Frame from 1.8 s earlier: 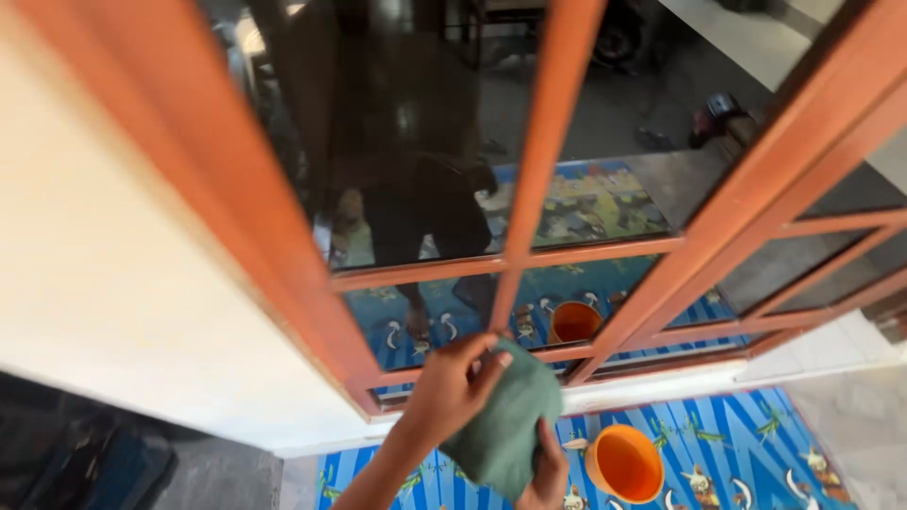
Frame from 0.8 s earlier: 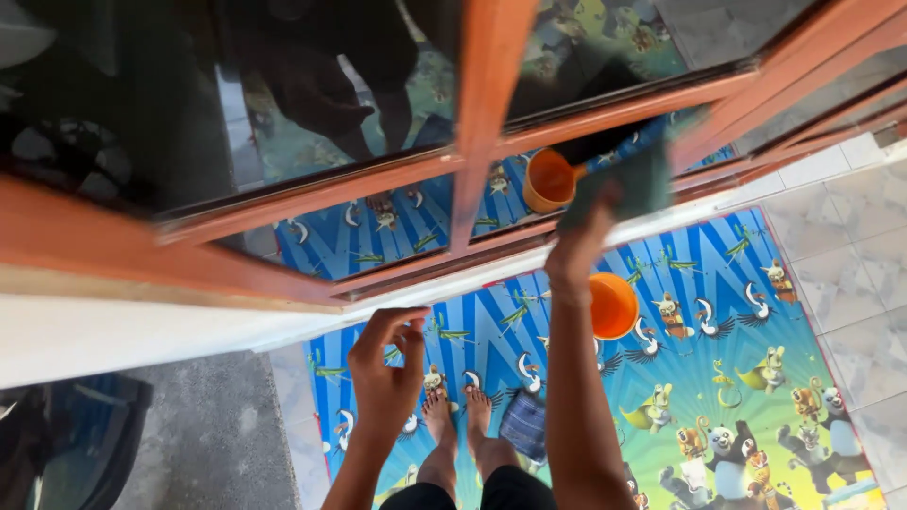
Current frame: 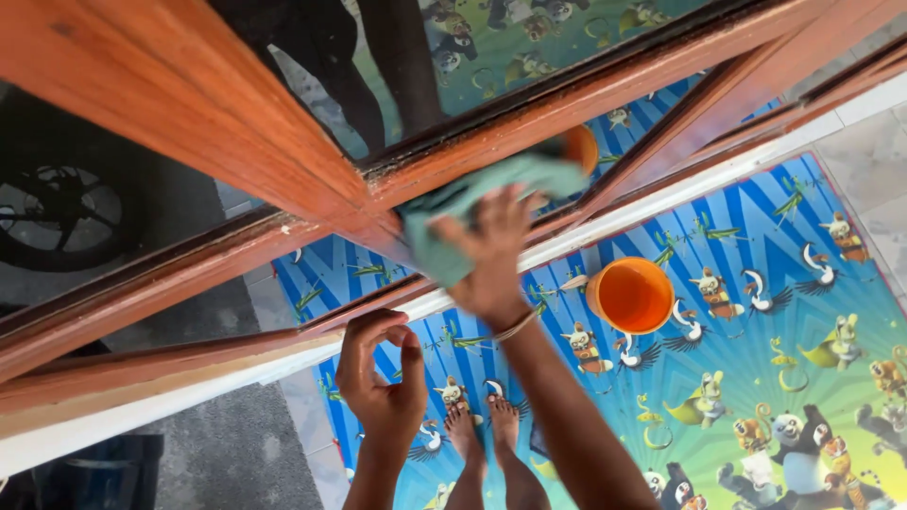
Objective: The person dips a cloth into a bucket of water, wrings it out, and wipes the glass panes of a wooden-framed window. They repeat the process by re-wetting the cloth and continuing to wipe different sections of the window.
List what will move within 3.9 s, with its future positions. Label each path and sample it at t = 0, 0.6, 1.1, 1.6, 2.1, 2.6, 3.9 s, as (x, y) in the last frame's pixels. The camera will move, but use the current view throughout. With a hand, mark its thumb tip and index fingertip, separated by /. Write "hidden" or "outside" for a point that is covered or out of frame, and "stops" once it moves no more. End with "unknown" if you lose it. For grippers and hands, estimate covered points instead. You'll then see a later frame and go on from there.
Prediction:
teal cleaning cloth: (482, 205) (530, 183) (643, 131) (561, 151) (545, 147) (582, 185) (564, 200)
left hand: (405, 334)/(404, 319) (428, 344)/(428, 330) (468, 343)/(458, 326) (468, 347)/(454, 331) (474, 355)/(462, 336) (493, 336)/(483, 315) (472, 300)/(465, 277)
right hand: (429, 257)/(466, 200) (471, 255)/(501, 181) (563, 186)/(599, 140) (501, 200)/(521, 171) (506, 166)/(547, 124) (528, 220)/(556, 190) (503, 228)/(517, 205)

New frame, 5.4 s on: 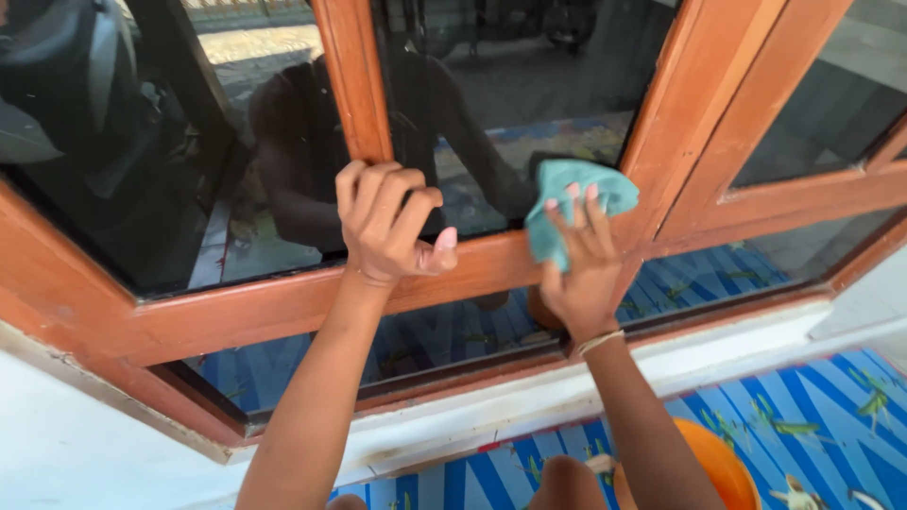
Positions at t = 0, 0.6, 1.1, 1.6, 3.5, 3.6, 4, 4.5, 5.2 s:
teal cleaning cloth: (578, 203) (498, 228) (467, 198) (466, 27) outside outside hidden hidden (541, 69)
left hand: (456, 236)/(432, 208) (463, 236)/(438, 216) (425, 217)/(419, 177) (405, 222)/(409, 179) (397, 124)/(401, 98) (374, 126)/(380, 104) (410, 150)/(426, 131) (410, 156)/(417, 129) (401, 141)/(399, 98)
right hand: (542, 254)/(530, 208) (510, 268)/(483, 219) (450, 246)/(435, 194) (396, 86)/outside outside outside (415, 3)/outside unknown

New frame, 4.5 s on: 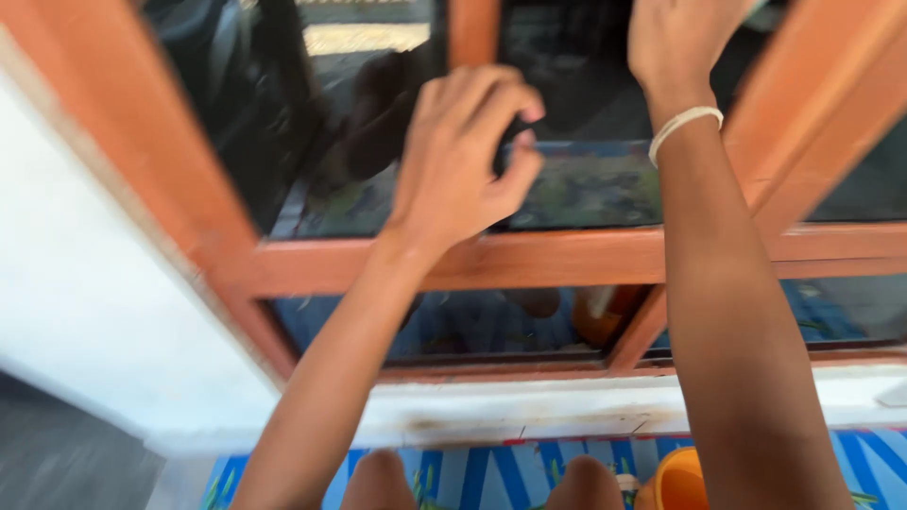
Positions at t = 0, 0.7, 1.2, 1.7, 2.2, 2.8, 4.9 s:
teal cleaning cloth: hidden (627, 85) (670, 163) (610, 214) (575, 209) (541, 195) outside
left hand: (517, 140)/(529, 119) (509, 128)/(517, 94) (460, 152)/(465, 133) (465, 168)/(468, 146) (472, 189)/(473, 169) (483, 172)/(496, 169) (534, 178)/(511, 152)

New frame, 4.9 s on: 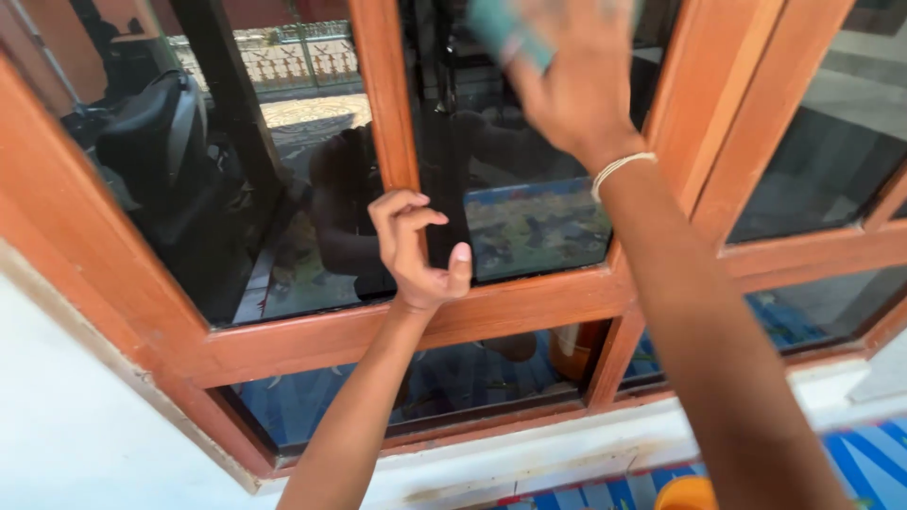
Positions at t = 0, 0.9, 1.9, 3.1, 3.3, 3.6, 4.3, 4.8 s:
teal cleaning cloth: (522, 28) hidden (538, 286) (564, 165) (541, 196) (512, 235) (547, 278) (492, 327)
left hand: (462, 248)/(442, 224) (480, 267)/(447, 227) (424, 241)/(424, 250) (422, 236)/(423, 227) (424, 239)/(425, 228) (422, 242)/(423, 231) (384, 273)/(391, 258) (344, 368)/(355, 350)

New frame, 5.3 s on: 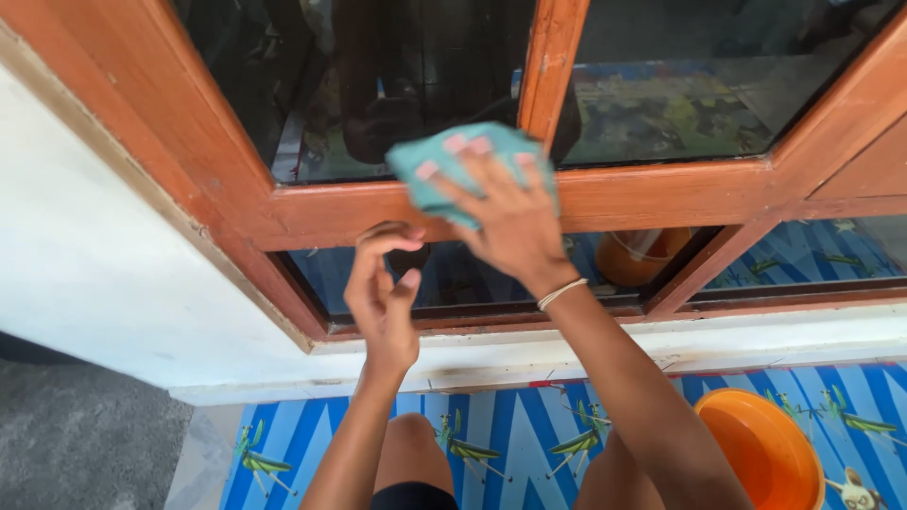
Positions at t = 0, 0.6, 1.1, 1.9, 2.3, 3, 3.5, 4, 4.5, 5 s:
teal cleaning cloth: (465, 170) (529, 93) hidden hidden (664, 145) (765, 192) (644, 193) (535, 191) (475, 210) (280, 234)
left hand: (415, 268)/(423, 249) (399, 276)/(410, 257) (474, 258)/(476, 210) (475, 228)/(444, 175) (558, 238)/(539, 197) (522, 255)/(522, 223) (476, 280)/(475, 263) (343, 325)/(340, 309) (324, 326)/(315, 311) (298, 340)/(300, 327)
right hand: (446, 214)/(432, 168) (480, 138)/(500, 61) unknown

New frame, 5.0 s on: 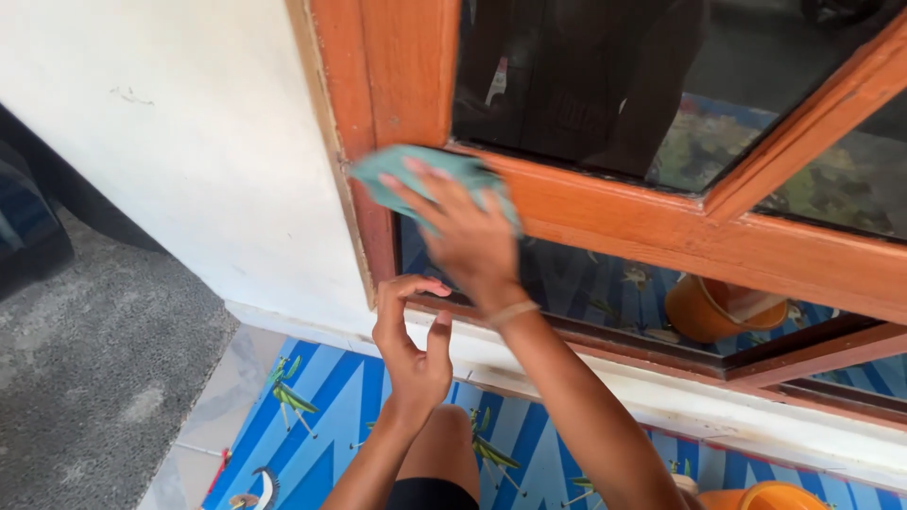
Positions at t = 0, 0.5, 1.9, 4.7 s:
teal cleaning cloth: (432, 184) (856, 126) outside outside
left hand: (442, 302)/(444, 289) (569, 316)/(570, 301) outside outside
right hand: (419, 210)/(390, 178) (734, 159)/(828, 107) outside outside

